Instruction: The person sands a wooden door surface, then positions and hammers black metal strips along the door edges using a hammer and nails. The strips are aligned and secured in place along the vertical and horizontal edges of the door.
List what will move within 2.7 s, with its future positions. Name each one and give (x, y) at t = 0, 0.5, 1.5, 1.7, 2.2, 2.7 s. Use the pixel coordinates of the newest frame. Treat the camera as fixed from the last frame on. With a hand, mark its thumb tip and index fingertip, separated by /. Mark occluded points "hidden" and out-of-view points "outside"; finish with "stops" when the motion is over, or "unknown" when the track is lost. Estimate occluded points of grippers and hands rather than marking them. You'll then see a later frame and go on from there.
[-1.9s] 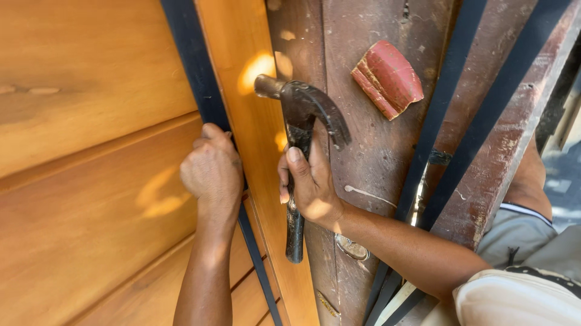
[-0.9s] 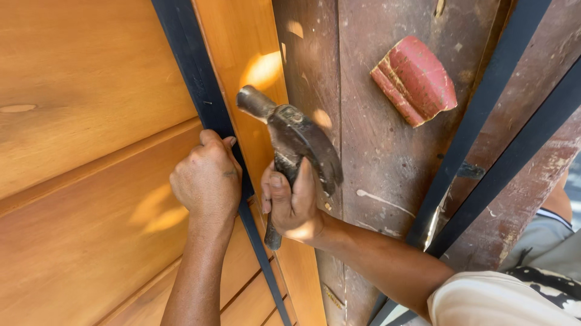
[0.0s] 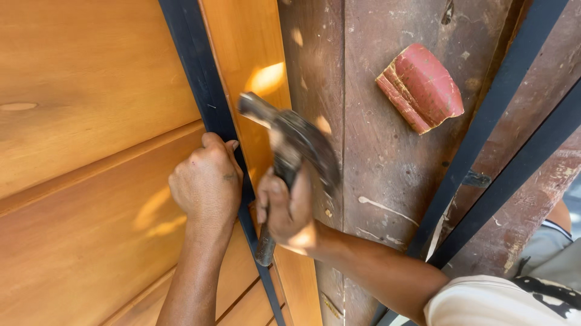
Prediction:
claw hammer with black handle: (287, 163) (295, 141) (285, 140) (285, 130) (321, 234) (302, 195)
left hand: (232, 139)/(216, 156) (234, 139)/(219, 159) (223, 147)/(224, 156) (223, 147)/(225, 156) (231, 136)/(231, 136) (219, 142)/(219, 138)
right hand: (275, 177)/(269, 169) (283, 166)/(287, 122) (293, 136)/(260, 121) (294, 137)/(264, 117) (312, 261)/(312, 220) (297, 209)/(291, 197)

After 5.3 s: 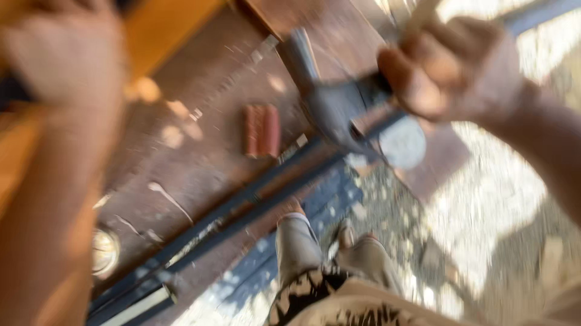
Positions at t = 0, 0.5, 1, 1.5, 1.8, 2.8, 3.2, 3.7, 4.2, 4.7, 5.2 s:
claw hammer with black handle: (381, 88) (284, 44) (245, 44) (230, 0) outside (251, 54) (246, 47) (243, 28) (235, 3) (247, 38) (226, 1)
left hand: (99, 17)/(87, 1) (88, 29)/(78, 10) (100, 32)/(81, 19) (107, 28)/(89, 20) (89, 29)/(79, 20) (87, 29)/(80, 22) (83, 26)/(79, 21) (84, 30)/(78, 21) (92, 33)/(89, 26) (87, 28)/(83, 25) (89, 32)/(84, 21)
right hand: (384, 80)/(395, 60) (284, 34)/(283, 12) (238, 1)/(233, 5) outside (228, 12)/outside (239, 39)/(249, 25) (236, 30)/(250, 14) outside outside outside outside

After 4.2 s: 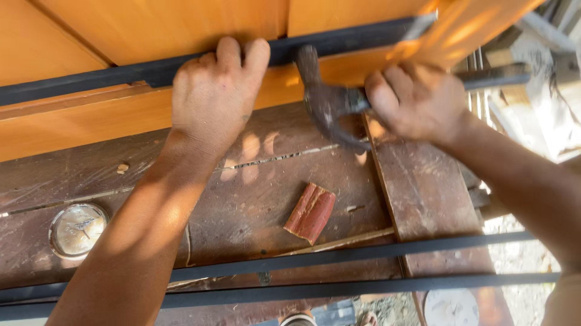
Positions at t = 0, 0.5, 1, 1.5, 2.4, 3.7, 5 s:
claw hammer with black handle: (365, 99) (362, 132) (358, 93) (359, 124) (362, 125) outside outside
left hand: (235, 62)/(239, 57) (234, 57)/(235, 55) (233, 61)/(237, 52) (238, 60)/(237, 56) (234, 58)/(236, 60) (256, 143)/(220, 90) outside
right hand: (376, 79)/(380, 77) (367, 94)/(369, 95) (360, 88)/(370, 74) (367, 91)/(373, 96) (369, 98)/(375, 97) outside outside

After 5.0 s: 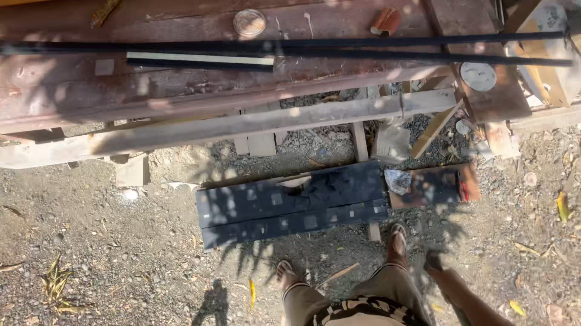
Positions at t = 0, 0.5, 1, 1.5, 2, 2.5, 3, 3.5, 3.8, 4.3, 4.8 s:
claw hammer with black handle: (436, 267) (373, 304) (378, 302) (352, 237) (328, 175) (303, 156) (304, 142) (301, 152) (298, 141) (293, 71) outside
left hand: (275, 287)/(274, 301) (257, 251)/(252, 263) (255, 184)/(254, 183) (154, 6)/(155, 6) outside outside (257, 12)/(255, 9) (258, 17)/(255, 11) (256, 11)/(254, 3) outside outside
right hand: (425, 266)/(432, 284) (363, 303)/(368, 318) (367, 282)/(367, 297) (315, 241)/(314, 254) (314, 175)/(312, 188) (295, 155)/(305, 159) (295, 143)/(302, 142) (288, 155)/(292, 156) (290, 142)/(298, 146) (278, 57)/(278, 66) outside

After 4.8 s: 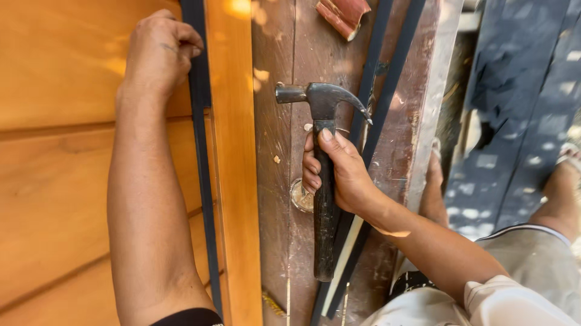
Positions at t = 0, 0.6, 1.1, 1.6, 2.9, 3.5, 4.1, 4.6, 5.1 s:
claw hammer with black handle: (324, 136) (298, 128) (274, 104) (238, 89) (254, 85) (254, 76) (251, 85) (251, 97) (227, 91)
small metal nail: (246, 135) (198, 53) (198, 55) (197, 55) (195, 52) (195, 52) (195, 52) (195, 52) hidden
left hand: (192, 45)/(200, 44) (190, 48)/(198, 46) (190, 49)/(197, 52) (186, 52)/(194, 50) (200, 90)/(190, 96) (205, 87)/(193, 93) (202, 93)/(195, 99) (202, 85)/(193, 93) (205, 89)/(193, 95)
right hand: (325, 132)/(310, 148) (299, 126)/(287, 140) (269, 105)/(264, 112) (228, 88)/(229, 92) (245, 80)/(239, 86) (248, 77)/(245, 70) (244, 91)/(241, 83) (235, 101)/(232, 101) (225, 105)/(227, 116)

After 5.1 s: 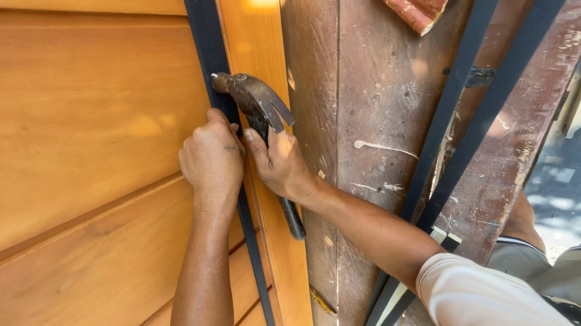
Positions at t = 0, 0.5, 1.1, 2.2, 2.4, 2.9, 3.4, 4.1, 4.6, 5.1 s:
claw hammer with black handle: (260, 125) (291, 141) (287, 132) (330, 153) (437, 210) outside (455, 190) (361, 111) (360, 133) (360, 133)
left hand: (234, 125)/(221, 135) (233, 123)/(220, 130) (234, 119)/(219, 127) (232, 134)/(220, 135) (230, 123)/(222, 120) (352, 264)/(352, 269) (305, 216)/(311, 229) (292, 176)/(266, 165) (349, 281)/(355, 289) (443, 282)/(426, 276)
right hand: (260, 145)/(263, 153) (262, 137)/(260, 120) (261, 131)/(257, 112) (324, 167)/(313, 163) (441, 233)/(409, 211) outside (420, 221)/(400, 194) (361, 165)/(341, 160) outside outside

